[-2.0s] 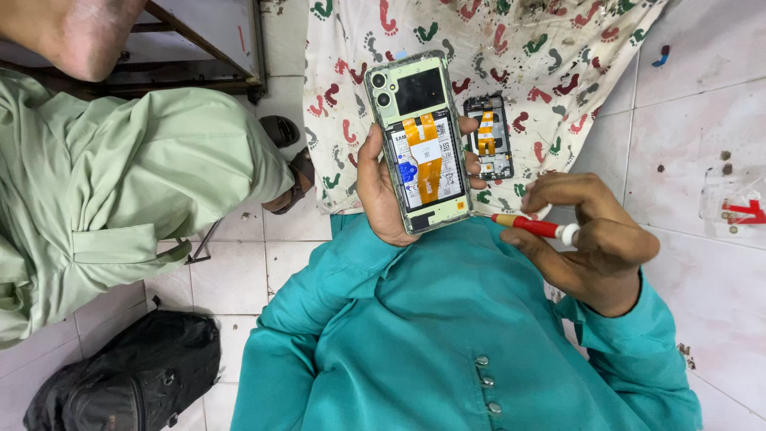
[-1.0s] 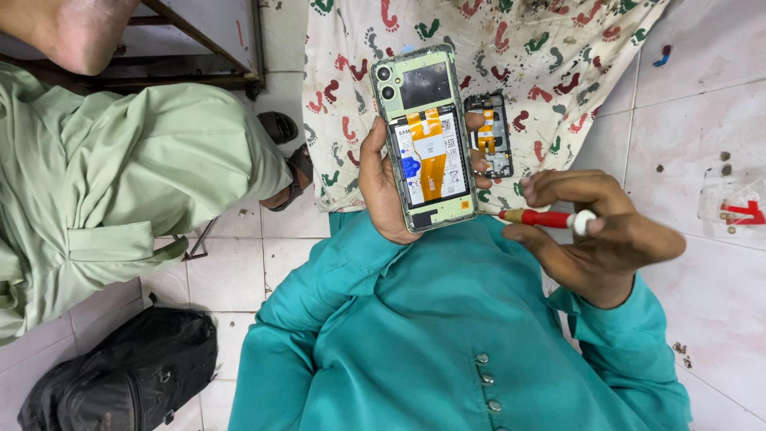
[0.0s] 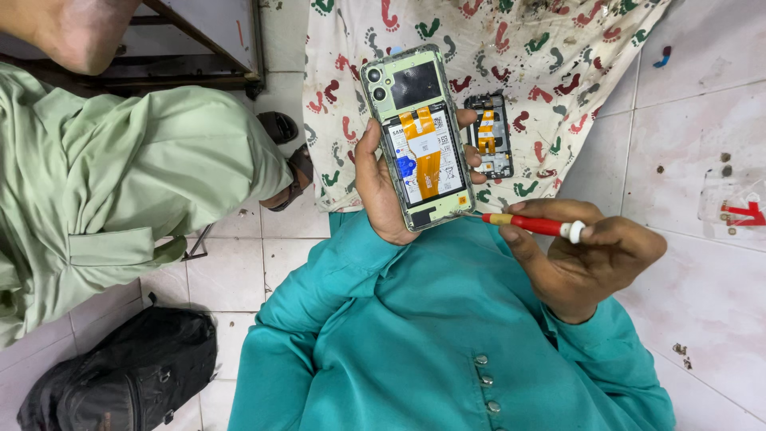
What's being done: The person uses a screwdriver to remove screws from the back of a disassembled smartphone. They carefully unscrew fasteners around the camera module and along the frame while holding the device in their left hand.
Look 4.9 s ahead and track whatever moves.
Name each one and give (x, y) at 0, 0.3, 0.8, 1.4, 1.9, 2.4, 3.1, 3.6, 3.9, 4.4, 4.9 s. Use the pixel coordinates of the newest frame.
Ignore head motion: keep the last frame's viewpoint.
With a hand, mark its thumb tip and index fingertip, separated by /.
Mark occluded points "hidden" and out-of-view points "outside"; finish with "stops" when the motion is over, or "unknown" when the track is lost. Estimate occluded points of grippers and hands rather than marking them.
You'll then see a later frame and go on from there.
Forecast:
red and yellow screwdriver with white cap: (522, 223) (491, 236) (485, 244) (498, 224) (499, 222) (501, 223) (527, 200) (483, 242) (482, 234) (483, 264) (488, 261)
left hand: (368, 122)/(447, 105) (370, 126)/(443, 100) (379, 125)/(453, 107) (381, 119)/(468, 122) (373, 123)/(446, 104) (371, 121)/(449, 103) (364, 116)/(446, 99) (374, 126)/(444, 103) (370, 126)/(447, 105) stops
right hand: (508, 226)/(595, 230) (469, 242)/(530, 251) (474, 255)/(520, 254) (494, 247)/(553, 239) (492, 257)/(555, 241) (478, 249)/(562, 230) (526, 206)/(588, 192) (456, 255)/(521, 262) (471, 250)/(533, 245) (471, 271)/(527, 282) (471, 257)/(474, 250)

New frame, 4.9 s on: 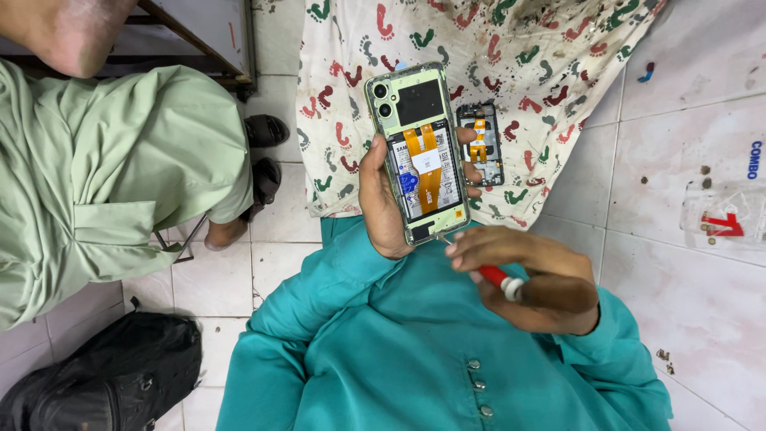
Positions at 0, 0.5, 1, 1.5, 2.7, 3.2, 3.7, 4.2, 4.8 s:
light green smartphone with exposed battery: (418, 153) (417, 153) (411, 149) (442, 186) (467, 209) stops
red and yellow screwdriver with white cap: (482, 267) (485, 256) (507, 197) (551, 210) (520, 242) (543, 227) (555, 216) (552, 201) (564, 177)
left hand: (372, 134)/(448, 114) (368, 134)/(447, 119) (358, 135)/(450, 125) (395, 171)/(474, 163) (431, 190)/(494, 194) (433, 188)/(499, 211) (435, 189)/(502, 212) (435, 180)/(503, 210) (429, 172)/(509, 198)
right hand: (466, 263)/(470, 255) (474, 268)/(539, 265) (508, 188)/(556, 169) (550, 214)/(647, 230) (498, 241)/(531, 214) (509, 238)/(595, 255) (524, 231)/(586, 232) (523, 217)/(618, 215) (571, 183)/(628, 168)

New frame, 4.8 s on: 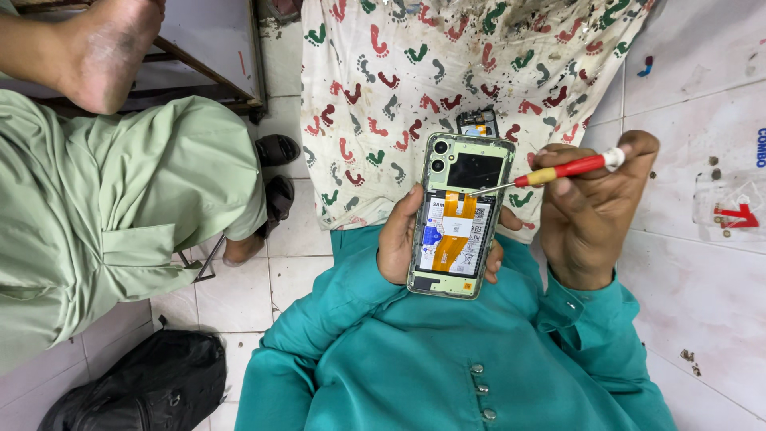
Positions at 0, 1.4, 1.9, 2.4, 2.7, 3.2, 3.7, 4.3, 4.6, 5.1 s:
light green smartphone with exposed battery: (460, 217) (453, 210) (453, 204) (453, 203) (454, 203) (448, 204) (445, 205) (457, 209) stops
red and yellow screwdriver with white cap: (551, 175) (535, 207) (536, 192) (534, 192) (524, 195) (535, 184) (554, 153) (519, 179) (496, 171) (469, 202)
left hand: (416, 180)/(498, 199) (414, 184)/(486, 185) (414, 176)/(489, 177) (413, 174)/(486, 181) (413, 172)/(486, 178) (406, 175)/(483, 172) (401, 173)/(480, 168) (407, 174)/(488, 187) (406, 175)/(487, 188) (413, 179)/(486, 212)
right hand: (556, 180)/(615, 161) (519, 227)/(586, 219) (522, 197)/(592, 191) (518, 205)/(584, 222) (520, 211)/(571, 207) (522, 212)/(596, 199) (557, 157)/(630, 127) (515, 188)/(603, 171) (487, 184)/(571, 164) (455, 219)/(520, 220)

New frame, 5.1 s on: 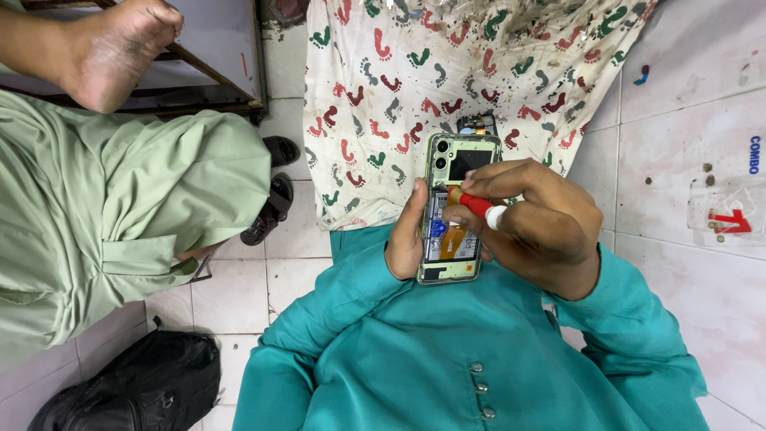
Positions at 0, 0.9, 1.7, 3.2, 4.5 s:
red and yellow screwdriver with white cap: (468, 201) (470, 197) (476, 185) (508, 150) (492, 184)
left hand: (412, 179)/(483, 213) (416, 178)/(485, 201) (415, 181)/(489, 211) (416, 178)/(494, 200) (416, 180)/(489, 203)
right hand: (453, 218)/(518, 220) (469, 213)/(511, 208) (473, 213)/(528, 208) (501, 130)/(560, 98) (486, 194)/(558, 188)

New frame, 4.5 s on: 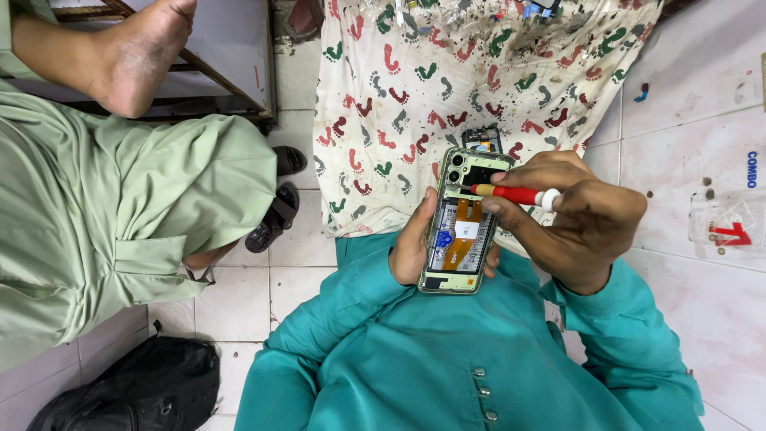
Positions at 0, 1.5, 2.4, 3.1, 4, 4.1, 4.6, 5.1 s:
light green smartphone with exposed battery: (463, 221) (461, 226) (457, 245) stops
red and yellow screwdriver with white cap: (500, 193) (506, 216) (477, 239) (477, 229) (483, 222) (477, 226) (507, 208) (519, 194)
left hand: (424, 188)/(495, 212) (429, 199)/(485, 225) (425, 190)/(474, 184) (421, 186)/(470, 179) (422, 187)/(470, 179) (422, 186)/(472, 178) stops
right hand: (494, 202)/(565, 198) (498, 229)/(565, 225) (471, 261)/(489, 247) (495, 262)/(484, 229) (485, 255)/(473, 209) (489, 254)/(477, 227) (496, 221)/(495, 194) (507, 194)/(521, 174)

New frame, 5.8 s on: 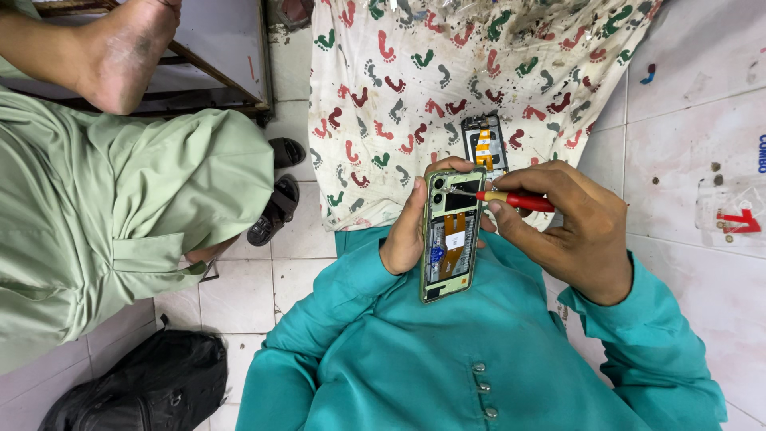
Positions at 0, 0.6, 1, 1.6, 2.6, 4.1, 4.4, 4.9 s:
red and yellow screwdriver with white cap: (507, 199) (487, 212) (504, 211) (496, 207) (522, 196) (504, 200) (494, 205) (486, 208)
left hand: (413, 177)/(469, 165) (419, 186)/(471, 176) (423, 184)/(473, 175) (422, 184)/(472, 173) (419, 177)/(477, 169) (414, 183)/(473, 173) (420, 184)/(474, 172) (427, 188)/(476, 184)
right hand: (493, 205)/(508, 181) (497, 241)/(488, 219) (510, 244)/(496, 213) (507, 238)/(494, 209) (508, 181)/(514, 166) (501, 200)/(508, 183) (497, 214)/(504, 197) (519, 244)/(492, 209)

